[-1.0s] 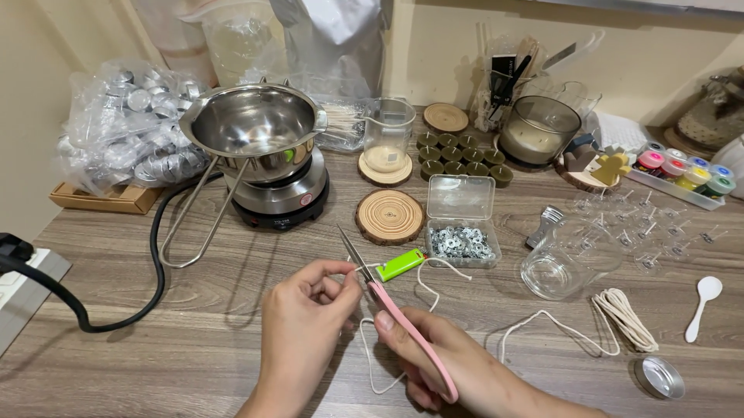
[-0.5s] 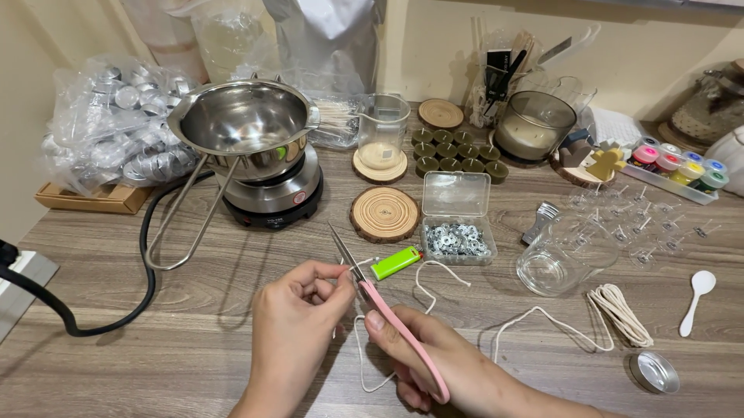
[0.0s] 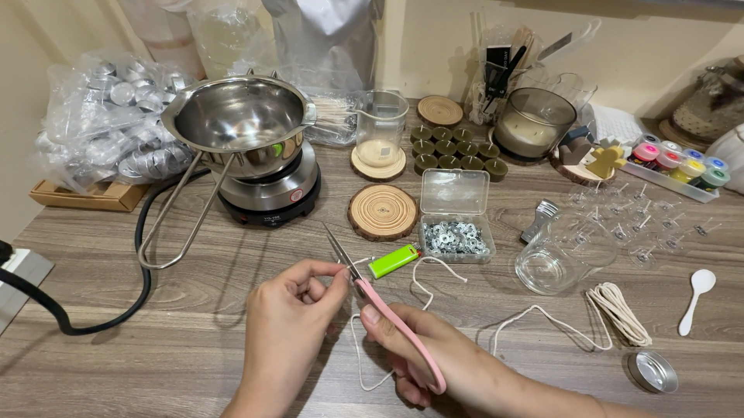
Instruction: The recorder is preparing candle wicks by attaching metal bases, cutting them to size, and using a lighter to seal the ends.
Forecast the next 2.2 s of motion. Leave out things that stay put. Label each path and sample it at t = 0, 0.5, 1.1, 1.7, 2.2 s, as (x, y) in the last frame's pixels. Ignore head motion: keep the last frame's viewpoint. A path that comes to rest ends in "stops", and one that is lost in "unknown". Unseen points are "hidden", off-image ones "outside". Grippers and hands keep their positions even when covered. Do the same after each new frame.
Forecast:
white cotton wick string: (353, 325) (349, 325) (347, 326) (346, 321) (345, 311)

